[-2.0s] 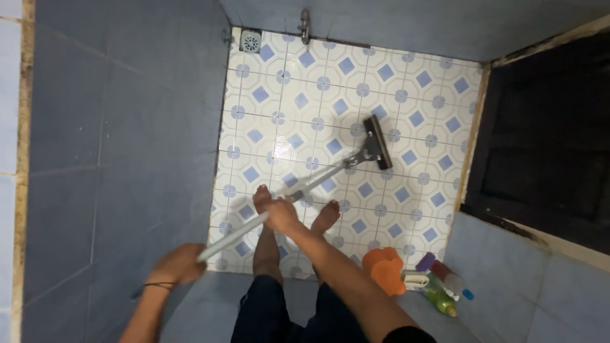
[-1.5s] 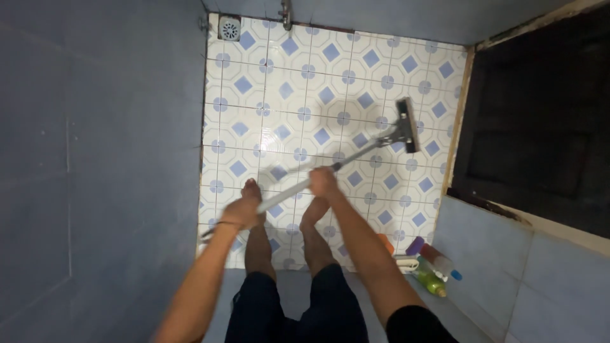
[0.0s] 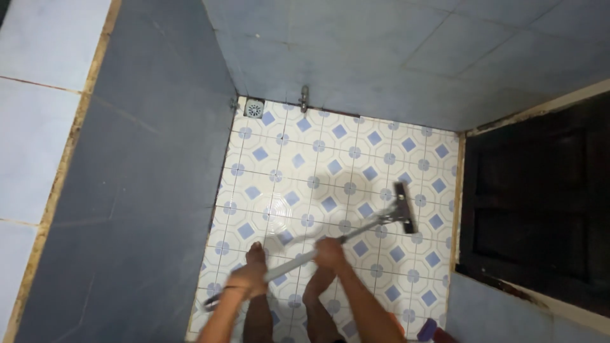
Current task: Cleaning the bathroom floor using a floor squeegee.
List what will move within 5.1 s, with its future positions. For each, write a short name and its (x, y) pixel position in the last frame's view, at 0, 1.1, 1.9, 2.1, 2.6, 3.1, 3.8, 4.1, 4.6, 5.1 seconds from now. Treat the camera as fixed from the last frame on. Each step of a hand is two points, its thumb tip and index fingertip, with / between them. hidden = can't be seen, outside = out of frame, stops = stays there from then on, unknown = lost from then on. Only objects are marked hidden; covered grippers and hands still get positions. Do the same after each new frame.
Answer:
gray long-handled floor squeegee: (341, 240) (285, 255) (348, 236) (313, 243) (287, 246) (365, 224) (264, 246) (295, 240) (375, 217) (287, 227)
left hand: (264, 281)/(260, 263) (187, 330)/(186, 313) (281, 290)/(276, 283) (229, 307)/(228, 294) (194, 318)/(191, 306) (302, 269)/(296, 264) (153, 328)/(149, 314) (205, 308)/(201, 299) (311, 259)/(306, 254) (192, 298)/(187, 289)
right hand: (315, 254)/(316, 249) (258, 276)/(258, 269) (327, 254)/(328, 247) (287, 259)/(289, 257) (261, 263)/(263, 263) (344, 238)/(346, 234) (231, 266)/(239, 265) (271, 259)/(273, 256) (354, 232)/(355, 229) (264, 248)/(264, 245)

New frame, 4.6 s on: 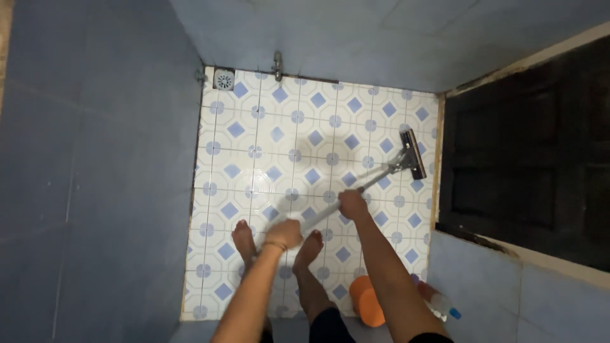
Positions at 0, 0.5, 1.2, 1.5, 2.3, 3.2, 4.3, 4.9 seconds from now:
gray long-handled floor squeegee: (360, 190) (270, 208) (306, 178) (325, 174) (265, 215) (275, 202) (307, 167) (271, 220)
left hand: (298, 238)/(293, 233) (175, 293)/(170, 283) (251, 247)/(248, 243) (269, 239)/(264, 236) (191, 310)/(187, 304) (208, 295)/(201, 291) (268, 246)/(260, 245) (203, 321)/(196, 319)
right hand: (339, 206)/(341, 202) (248, 230)/(248, 227) (292, 202)/(293, 195) (311, 194)/(310, 190) (246, 246)/(248, 245) (254, 230)/(254, 228) (299, 194)/(296, 192) (249, 258)/(251, 253)

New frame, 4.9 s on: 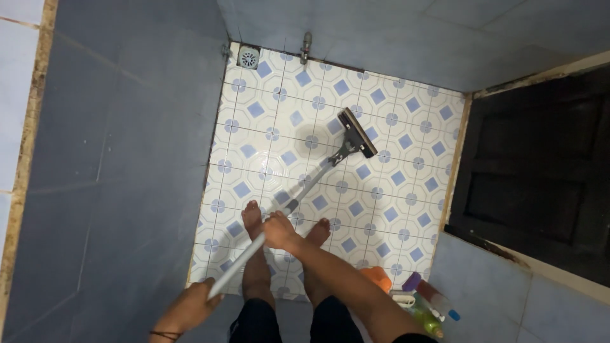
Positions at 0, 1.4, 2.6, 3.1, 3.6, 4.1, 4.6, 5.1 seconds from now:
gray long-handled floor squeegee: (292, 205) (308, 210) (326, 181) (319, 186) (378, 172) (314, 195) (320, 195) (375, 171)
left hand: (221, 295)/(213, 293) (233, 288)/(229, 284) (246, 235)/(241, 231) (247, 252)/(241, 248) (331, 229)/(320, 227) (248, 266)/(241, 262) (263, 265)/(258, 258) (328, 229)/(318, 225)
right hand: (266, 240)/(268, 236) (278, 237)/(280, 234) (295, 200)/(297, 192) (294, 207)/(292, 200) (357, 191)/(358, 185) (287, 222)/(288, 217) (295, 220)/(292, 217) (353, 192)/(352, 187)

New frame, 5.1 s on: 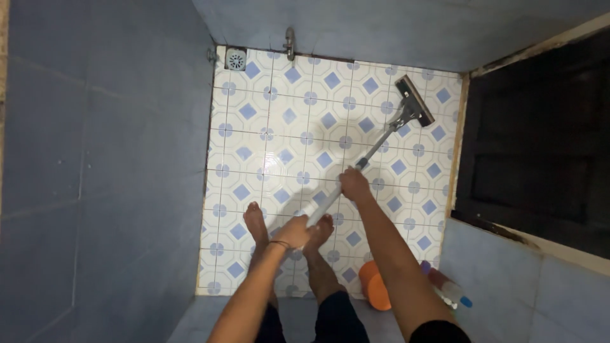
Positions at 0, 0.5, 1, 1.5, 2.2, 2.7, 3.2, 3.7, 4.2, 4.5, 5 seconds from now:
gray long-handled floor squeegee: (362, 163) (297, 206) (321, 194) (368, 164) (302, 211) (366, 174) (349, 183) (301, 210) (358, 178) (373, 170) (304, 212)
left hand: (317, 226)/(307, 223) (226, 290)/(225, 286) (261, 266)/(257, 264) (325, 225)/(315, 224) (226, 293)/(224, 287) (318, 233)/(308, 229) (293, 245)/(284, 248) (228, 291)/(224, 289) (305, 239)/(294, 240) (326, 228)/(318, 230) (231, 298)/(227, 294)
right hand: (343, 186)/(342, 181) (273, 239)/(273, 236) (300, 221)/(299, 220) (352, 187)/(351, 186) (277, 241)/(278, 239) (344, 196)/(345, 192) (325, 204)/(327, 204) (275, 239)/(277, 236) (339, 200)/(337, 198) (355, 192)/(354, 190) (279, 243)/(280, 241)

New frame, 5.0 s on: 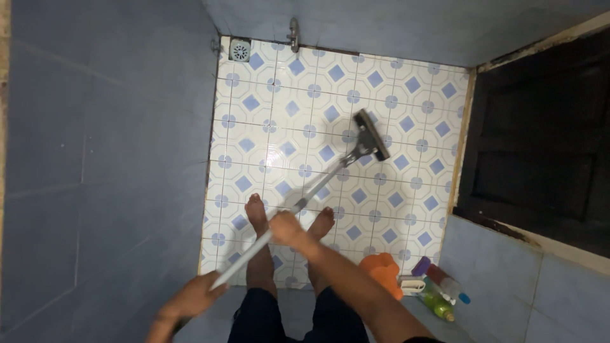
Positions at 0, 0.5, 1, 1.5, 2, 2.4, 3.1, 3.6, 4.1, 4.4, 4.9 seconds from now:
gray long-handled floor squeegee: (301, 203) (305, 202) (371, 163) (307, 196) (305, 196) (361, 159) (281, 217) (322, 180) (354, 161) (304, 194) (292, 205)
left hand: (227, 285)/(223, 281) (236, 283)/(234, 281) (329, 225)/(324, 206) (241, 277)/(238, 278) (248, 283)/(244, 288) (320, 227)/(309, 229) (213, 309)/(210, 306) (266, 253)/(264, 250) (311, 229)/(302, 230) (242, 278)/(241, 276) (232, 296)/(231, 297)
right hand: (277, 234)/(277, 231) (281, 232)/(283, 228) (358, 189)/(356, 185) (286, 226)/(287, 224) (285, 226)/(286, 225) (344, 185)/(343, 182) (262, 250)/(261, 247) (302, 207)/(300, 202) (338, 188)/(336, 182) (282, 225)/(284, 222) (272, 239)/(274, 235)

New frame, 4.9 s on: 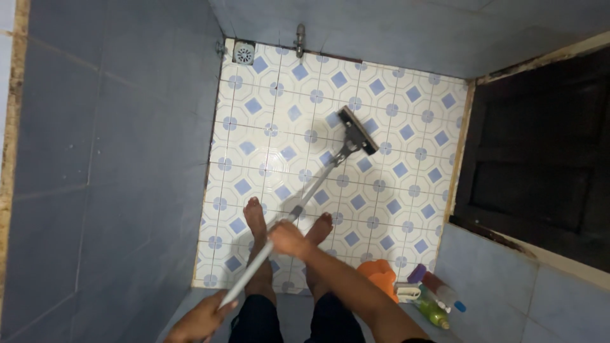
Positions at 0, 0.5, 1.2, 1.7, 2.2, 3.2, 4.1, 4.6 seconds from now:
gray long-handled floor squeegee: (296, 212) (363, 161) (290, 218) (320, 186) (356, 164) (336, 193) (324, 198) (308, 209)
left hand: (235, 303)/(233, 304) (319, 226)/(312, 228) (229, 315)/(221, 305) (269, 266)/(266, 255) (321, 235)/(310, 236) (278, 260)/(273, 257) (257, 276)/(251, 278) (242, 290)/(237, 294)
right hand: (275, 244)/(276, 241) (344, 182)/(343, 177) (268, 253)/(269, 253) (301, 214)/(298, 212) (339, 188)/(336, 184) (313, 219)/(312, 216) (298, 226)/(295, 220) (283, 238)/(284, 236)

